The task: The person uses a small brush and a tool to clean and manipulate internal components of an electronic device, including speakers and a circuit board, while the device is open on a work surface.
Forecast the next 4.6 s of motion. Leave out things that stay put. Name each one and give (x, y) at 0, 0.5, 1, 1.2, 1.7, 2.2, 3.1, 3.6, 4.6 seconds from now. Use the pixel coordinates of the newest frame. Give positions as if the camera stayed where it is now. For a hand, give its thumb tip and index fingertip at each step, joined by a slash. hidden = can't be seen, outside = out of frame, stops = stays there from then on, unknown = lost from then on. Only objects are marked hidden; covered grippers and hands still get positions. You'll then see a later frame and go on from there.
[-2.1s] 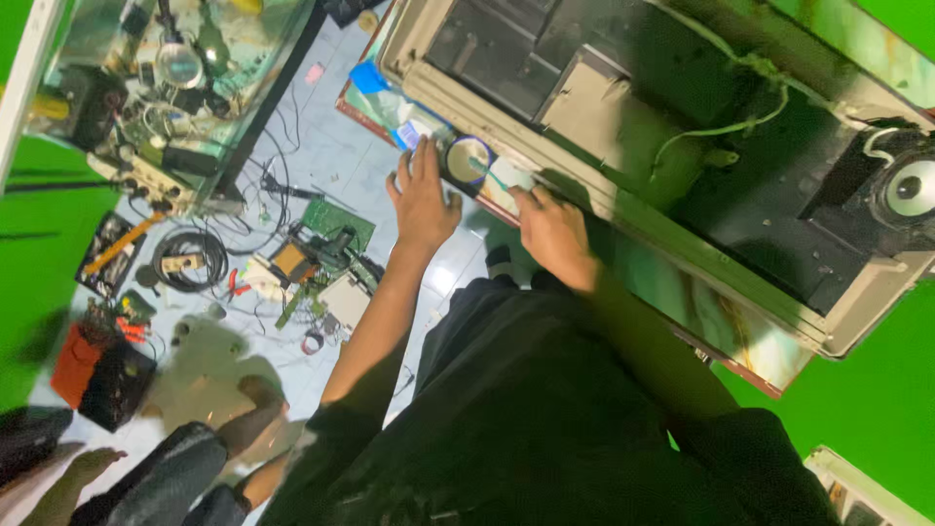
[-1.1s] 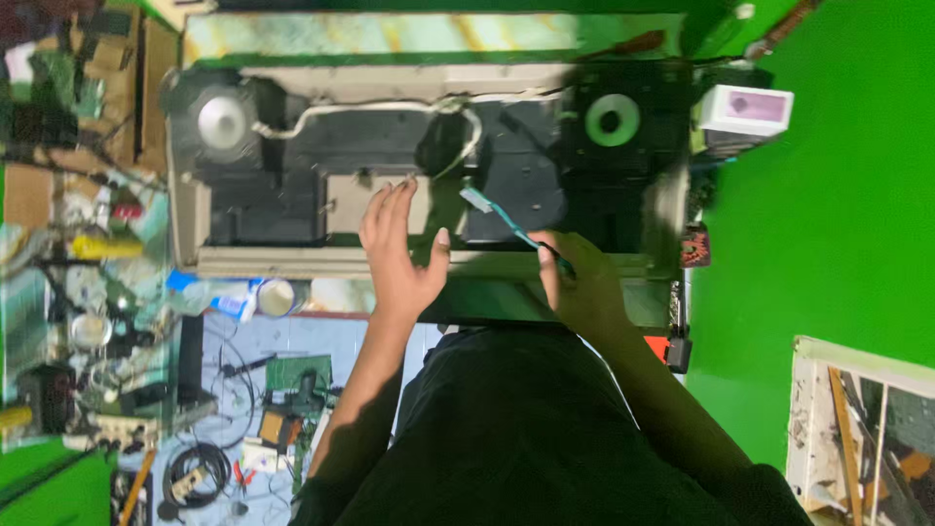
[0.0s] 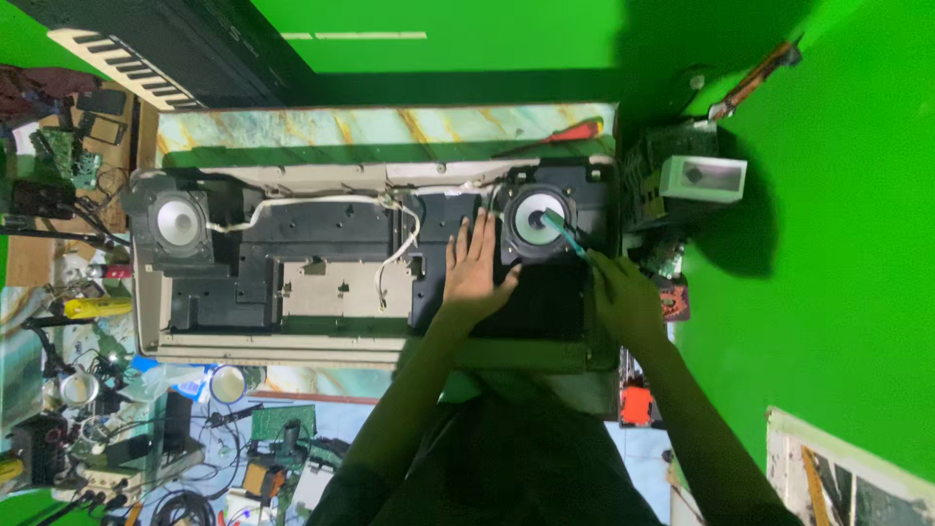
teal toothbrush: (574, 243) (549, 256) (567, 241) (553, 243) (553, 234) (542, 245) (565, 234) (540, 248) (530, 252)
left hand: (518, 270)/(487, 214) (527, 265)/(486, 207) (523, 267)/(485, 211) (523, 266)/(485, 211) (522, 267)/(484, 211) (522, 266)/(483, 210) (506, 286)/(461, 245) (504, 301)/(467, 262) (518, 319)/(486, 279)
right hand: (597, 276)/(592, 253) (570, 296)/(560, 260) (581, 277)/(573, 247) (576, 273)/(574, 259) (574, 277)/(565, 245) (553, 283)/(550, 253) (579, 272)/(573, 243) (565, 291)/(554, 258) (549, 308)/(538, 260)

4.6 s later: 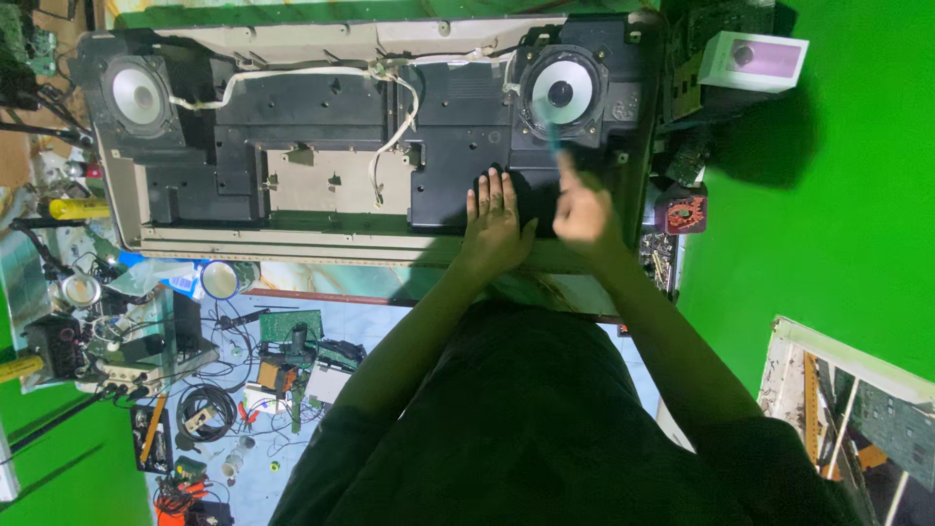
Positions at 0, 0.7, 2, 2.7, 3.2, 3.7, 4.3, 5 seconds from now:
teal toothbrush: (554, 142) (594, 119) (583, 134) (595, 125) (577, 137) (620, 95) (634, 98) (554, 169)
left hand: (535, 220)/(501, 175) (544, 207)/(508, 156) (545, 222)/(514, 170) stops
right hand: (571, 207)/(562, 151) (611, 180)/(607, 128) (602, 182)/(591, 166) (605, 171)/(591, 156) (604, 178)/(587, 143) (646, 132)/(635, 101) (655, 106)/(642, 89) (587, 213)/(576, 186)

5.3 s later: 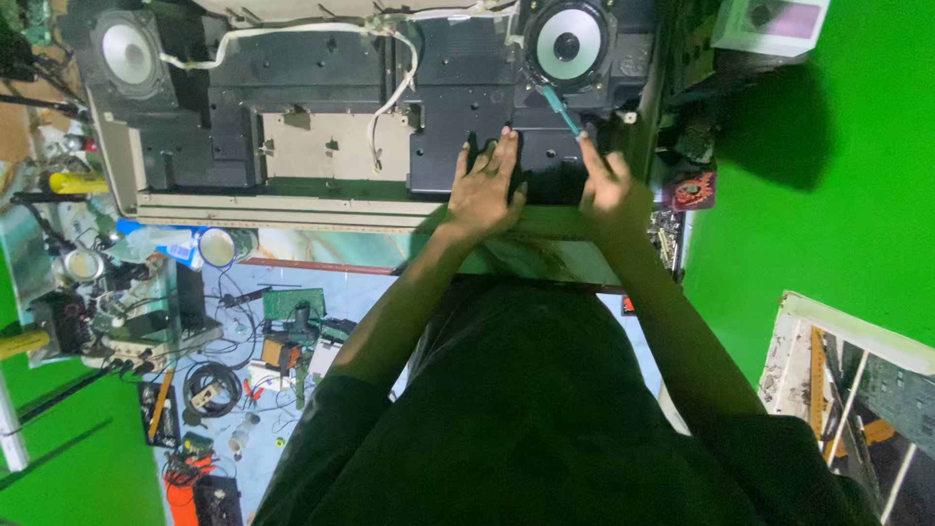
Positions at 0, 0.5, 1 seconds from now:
teal toothbrush: (568, 120) (578, 115) (547, 120)
left hand: (523, 188)/(509, 132) (522, 201)/(508, 154) (507, 195)/(492, 150)
right hand: (597, 170)/(588, 138) (608, 166)/(594, 126) (591, 156)/(563, 125)

